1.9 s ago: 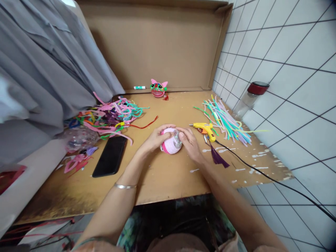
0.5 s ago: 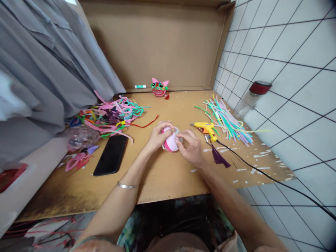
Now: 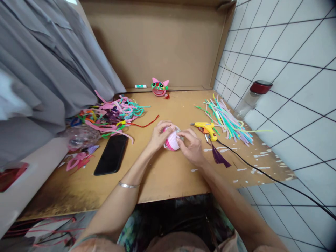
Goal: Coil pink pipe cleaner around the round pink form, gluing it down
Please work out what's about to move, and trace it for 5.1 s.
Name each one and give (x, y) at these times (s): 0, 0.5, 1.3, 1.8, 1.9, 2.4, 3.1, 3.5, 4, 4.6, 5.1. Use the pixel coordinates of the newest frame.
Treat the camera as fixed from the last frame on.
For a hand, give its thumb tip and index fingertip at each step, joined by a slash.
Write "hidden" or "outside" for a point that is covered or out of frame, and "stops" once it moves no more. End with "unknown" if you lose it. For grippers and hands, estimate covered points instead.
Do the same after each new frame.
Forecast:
yellow hot glue gun: (207, 127) (207, 127) (207, 127) (207, 127) (207, 127) (206, 126) (202, 110) (195, 120) stops
left hand: (174, 127)/(174, 130) (181, 143)/(177, 129) (182, 144)/(180, 128) (182, 150)/(179, 128) (181, 148)/(179, 128) (178, 146)/(177, 127) (174, 141)/(172, 124) (173, 142)/(172, 125) stops
right hand: (179, 139)/(175, 137) (180, 137)/(178, 135) (182, 136)/(180, 133) (182, 136)/(179, 133) (182, 136)/(179, 132) (202, 129)/(214, 129) (199, 118)/(207, 113) (195, 128)/(199, 121) stops

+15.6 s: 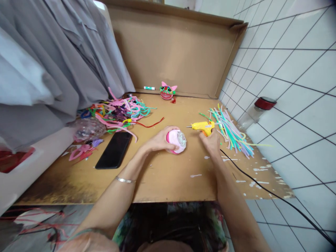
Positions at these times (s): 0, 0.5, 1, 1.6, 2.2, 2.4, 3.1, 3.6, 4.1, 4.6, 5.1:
yellow hot glue gun: (204, 127) (210, 131) (210, 133) stops
right hand: (200, 132)/(206, 130) (206, 133)/(213, 134) (205, 131)/(203, 128) (188, 137)/(181, 133) (189, 138)/(180, 137) (188, 139)/(180, 138) (188, 140)/(179, 139) (187, 140)/(179, 139) (183, 141)/(179, 139) stops

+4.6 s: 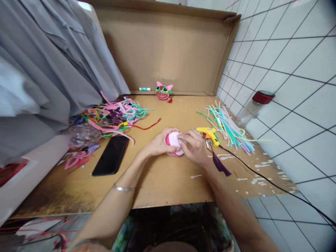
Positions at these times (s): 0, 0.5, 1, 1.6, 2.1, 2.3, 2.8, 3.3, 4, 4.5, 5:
right hand: (181, 142)/(177, 139) (181, 142)/(176, 139) (182, 141)/(177, 138) (182, 140)/(177, 138) (184, 138)/(179, 136) (185, 139)/(179, 137) (186, 140)/(177, 137) (185, 138)/(178, 136) (187, 136)/(185, 133) (185, 136)/(185, 136) (183, 137)/(182, 140)

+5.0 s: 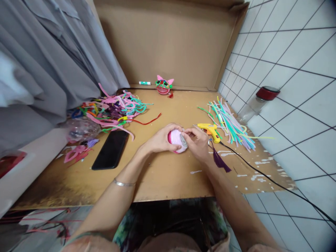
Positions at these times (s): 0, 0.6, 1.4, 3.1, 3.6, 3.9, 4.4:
right hand: (184, 133)/(183, 136) (183, 132)/(183, 135) (189, 129)/(186, 133) (234, 125)/(233, 124) unknown

